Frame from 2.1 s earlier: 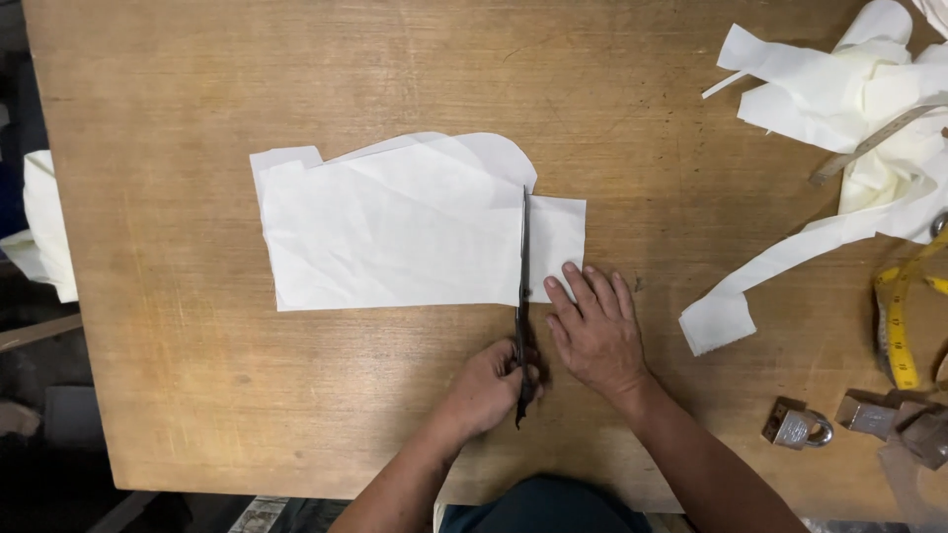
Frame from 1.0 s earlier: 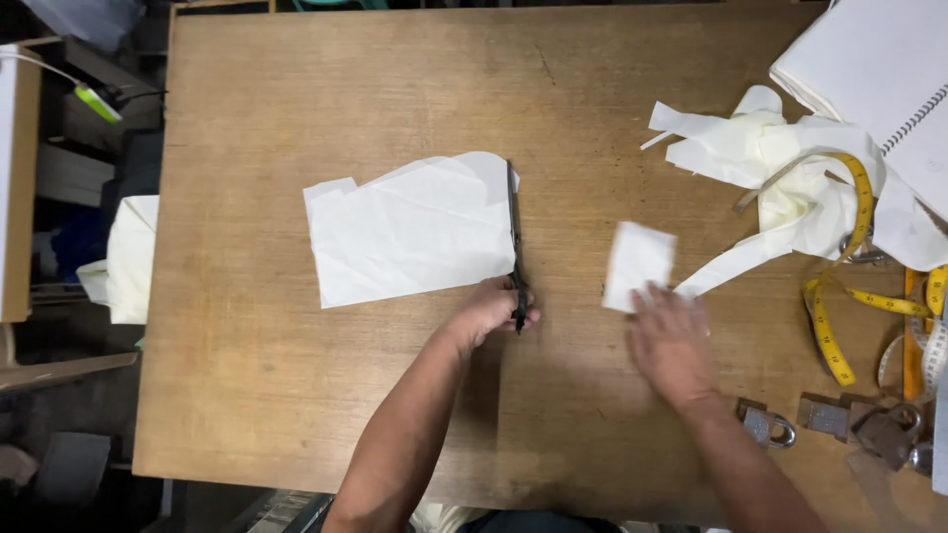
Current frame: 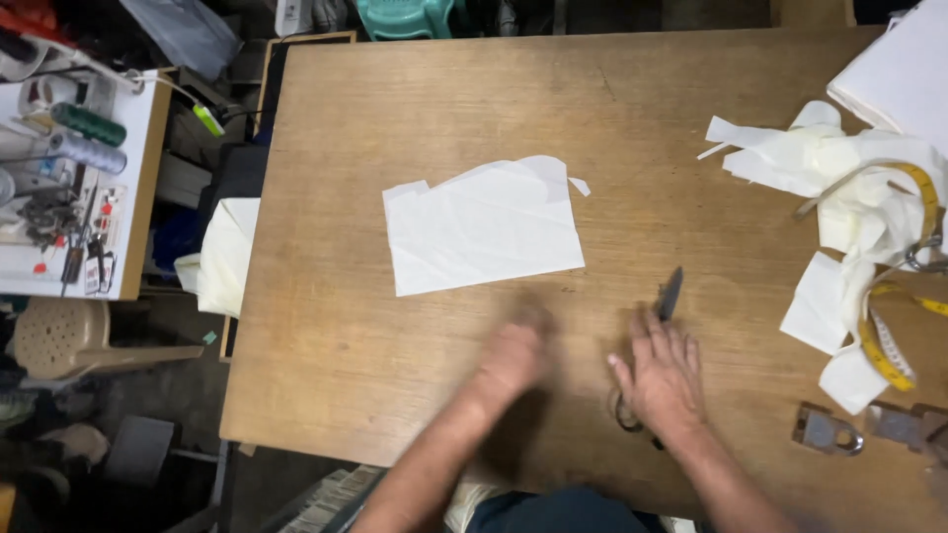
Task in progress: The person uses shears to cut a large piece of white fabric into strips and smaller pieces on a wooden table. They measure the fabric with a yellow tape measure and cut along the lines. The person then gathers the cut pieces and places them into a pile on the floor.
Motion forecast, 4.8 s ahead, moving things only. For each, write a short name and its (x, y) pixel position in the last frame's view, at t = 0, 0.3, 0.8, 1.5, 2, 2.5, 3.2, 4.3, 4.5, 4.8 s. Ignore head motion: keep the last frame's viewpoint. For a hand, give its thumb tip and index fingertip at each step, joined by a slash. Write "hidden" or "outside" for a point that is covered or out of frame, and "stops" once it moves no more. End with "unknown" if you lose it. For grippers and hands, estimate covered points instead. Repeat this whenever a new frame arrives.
large metal shears: (662, 314) (671, 305) (676, 344) stops
large white fabric piece: (483, 227) (478, 236) (508, 315) (509, 315) (512, 313) (516, 305) (546, 284) stops
yellow tape measure: (884, 343) (884, 343) (884, 343) (884, 343) (884, 343) (884, 343) (884, 343) (701, 433) (680, 415) (707, 390)
left hand: (559, 344)/(555, 323) (462, 323)/(447, 295) (438, 328)/(447, 300) (458, 284)/(457, 288) (472, 296)/(472, 292) (462, 287)/(459, 264) (544, 393)/(545, 357) (585, 374)/(594, 369) (521, 375)/(526, 375) (552, 380)/(551, 380)
right hand: (611, 359)/(633, 316) (618, 356)/(635, 318) (498, 363)/(521, 313) (495, 365)/(524, 315) (500, 363)/(531, 316) (554, 360)/(585, 324) (876, 402)/(880, 396) (807, 463)/(801, 473) (808, 439)/(804, 449) (883, 437)/(873, 425)

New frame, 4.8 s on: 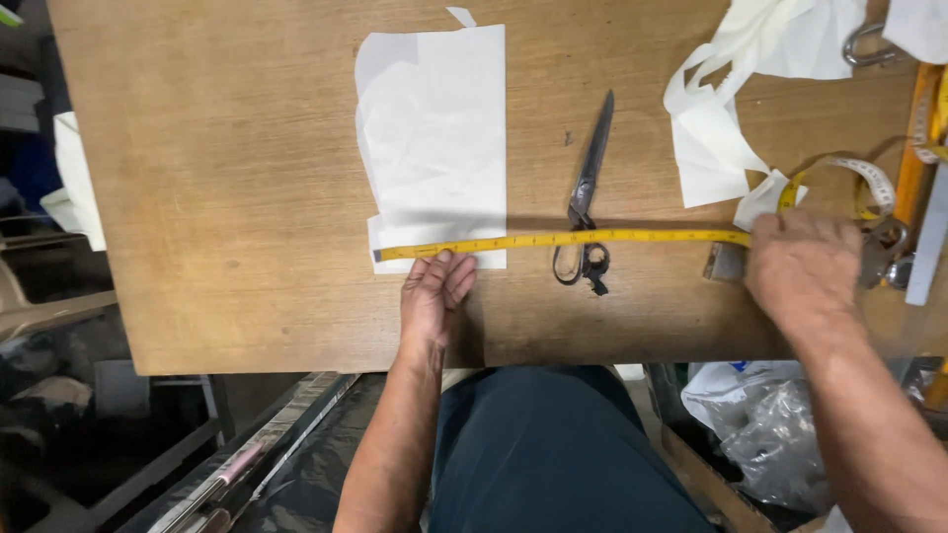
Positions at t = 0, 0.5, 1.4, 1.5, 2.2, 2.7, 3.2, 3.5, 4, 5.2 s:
large metal shears: (582, 195) (582, 195) (577, 186) (577, 186) (399, 366) (420, 340) (401, 352) (366, 377) (380, 325) (370, 255)
yellow tape measure: (622, 235) (648, 165) (589, 137) (584, 141) (480, 256) (495, 257) (494, 256) (489, 256) (564, 213) (586, 208)
left hand: (447, 255)/(448, 255) (587, 270)/(565, 265) (586, 262)/(585, 253) (583, 261)/(577, 249) (423, 432)/(413, 440) (434, 405)/(429, 412) (417, 416)/(414, 417) (385, 434)/(363, 435) (391, 391)/(405, 375) (377, 331)/(398, 327)
right hand: (779, 253)/(772, 242) (656, 210)/(648, 207) (596, 186)/(582, 175) (589, 188)/(574, 169) (491, 254)/(502, 273) (516, 257)/(524, 268) (517, 250)/(528, 266) (522, 245)/(534, 263) (596, 213)/(618, 206) (456, 258)/(455, 187)

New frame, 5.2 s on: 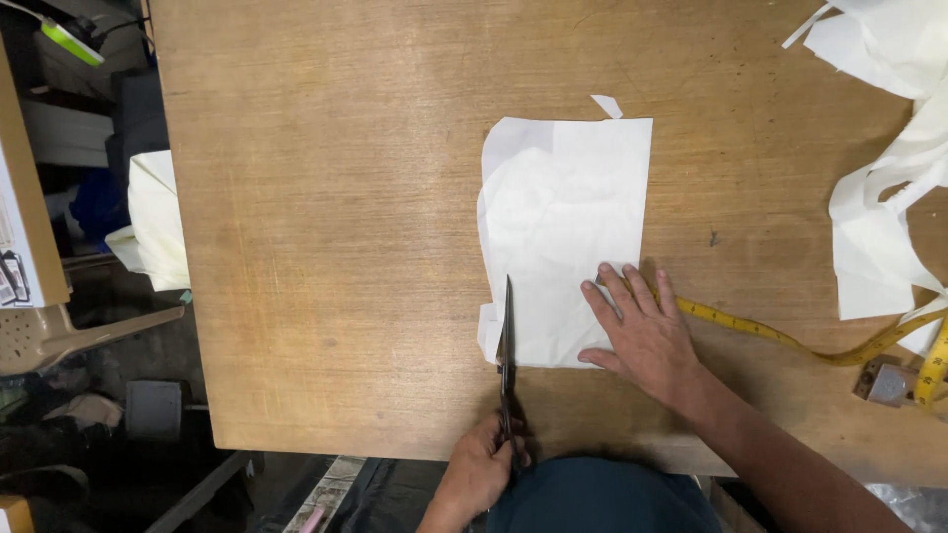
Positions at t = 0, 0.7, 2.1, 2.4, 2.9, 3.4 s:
large metal shears: (508, 367) (509, 318) (510, 231) (502, 220) (381, 280) (381, 280)
yellow tape measure: (741, 326) (741, 326) (741, 326) (741, 326) (695, 324) (934, 339)
left hand: (505, 444)/(528, 441) (514, 386)/(528, 380) (510, 299)/(530, 298) (515, 284)/(526, 286) (394, 342)/(375, 344) (471, 352)/(455, 353)
right hand: (580, 357)/(586, 285) (578, 363)/(586, 291) (581, 373)/(586, 300) (584, 371)/(588, 298) (711, 343)/(726, 318) (615, 386)/(616, 347)

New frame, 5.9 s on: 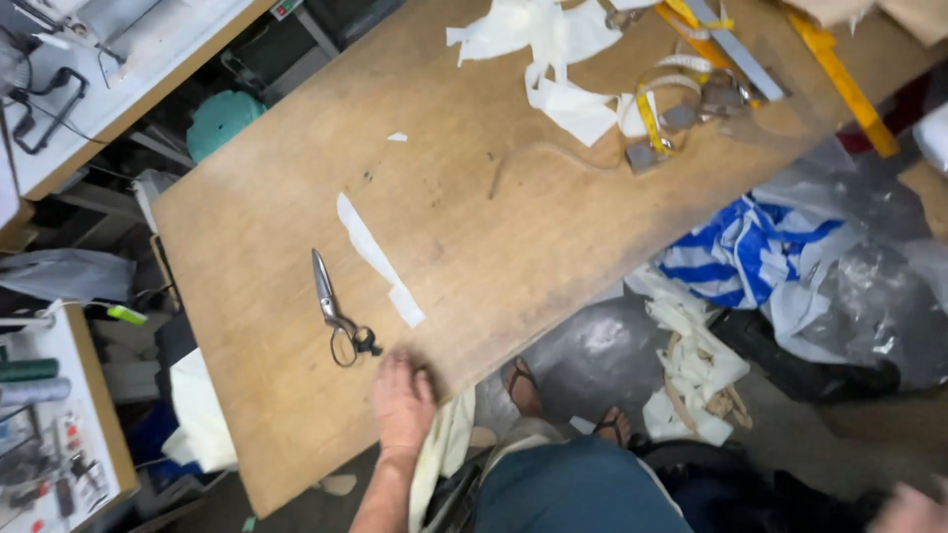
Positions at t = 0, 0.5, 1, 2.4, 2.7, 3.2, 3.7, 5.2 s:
curved white fabric strip: (376, 258) (376, 258) (493, 229) (465, 183) (490, 200) (490, 200) (490, 200) (558, 135)
narrow white fabric strip: hidden hidden hidden (473, 173) (452, 229) (447, 238) (446, 238) (437, 189)
bunch of white fabric scraps: (536, 33) (536, 33) (536, 33) (536, 33) (536, 33) (536, 33) (515, 12) (514, 8)
left hand: (422, 375)/(405, 353) (369, 307)/(341, 286) (484, 276)/(480, 247) (484, 210)/(494, 219) (455, 258)/(463, 271) (473, 277)/(480, 276) (474, 275)/(473, 274) (490, 240)/(460, 213)
right hand: (846, 457)/(865, 432) (447, 337)/(445, 313) (541, 186)/(545, 190) (475, 184)/(469, 208) (479, 155)/(482, 158) (507, 153)/(504, 160) (529, 45)/(536, 35) (559, 122)/(565, 110)

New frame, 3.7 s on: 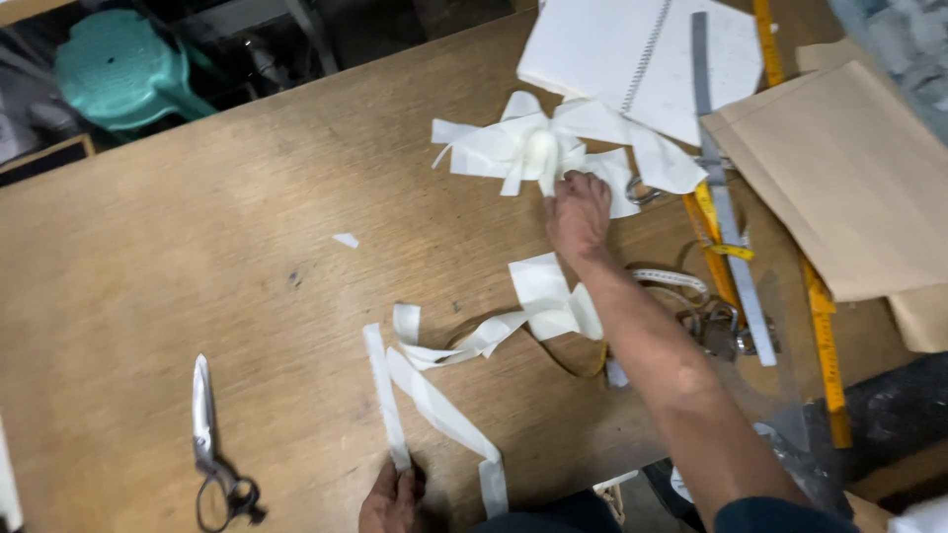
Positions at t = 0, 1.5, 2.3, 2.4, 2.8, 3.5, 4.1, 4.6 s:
curved white fabric strip: (447, 416) (553, 351) hidden hidden hidden hidden hidden hidden
narrow white fabric strip: (387, 397) (390, 342) (397, 321) (395, 320) (398, 326) (402, 346) (429, 400) (476, 447)
bunch of white fabric scraps: (541, 151) (542, 151) (488, 169) (478, 189) (529, 273) outside outside outside
left hand: (411, 469)/(410, 452) (440, 429)/(411, 387) (444, 381)/(425, 348) (443, 381)/(425, 348) (443, 390)/(426, 356) (422, 416)/(422, 380) (437, 499)/(433, 456) outside/(474, 503)
right hand: (546, 198)/(557, 186) (556, 307)/(566, 294) (485, 173)/(490, 150) (499, 167)/(492, 147) (534, 298)/(534, 265) outside outside outside

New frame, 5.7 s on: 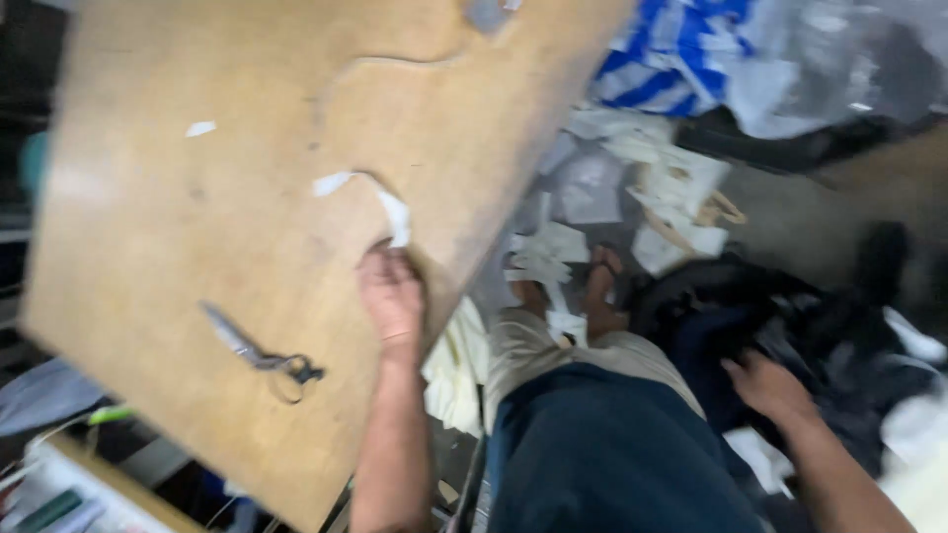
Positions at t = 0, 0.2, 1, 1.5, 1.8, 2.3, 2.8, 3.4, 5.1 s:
narrow white fabric strip: (373, 190) (384, 203) hidden hidden hidden hidden hidden hidden (375, 140)
stack of folded cream fabric: (918, 459) (918, 459) (918, 459) outside outside outside outside outside hidden
right hand: (726, 362)/(736, 364) (696, 354)/(701, 346) (831, 491)/(821, 483) outside outside outside outside outside outside/(586, 14)

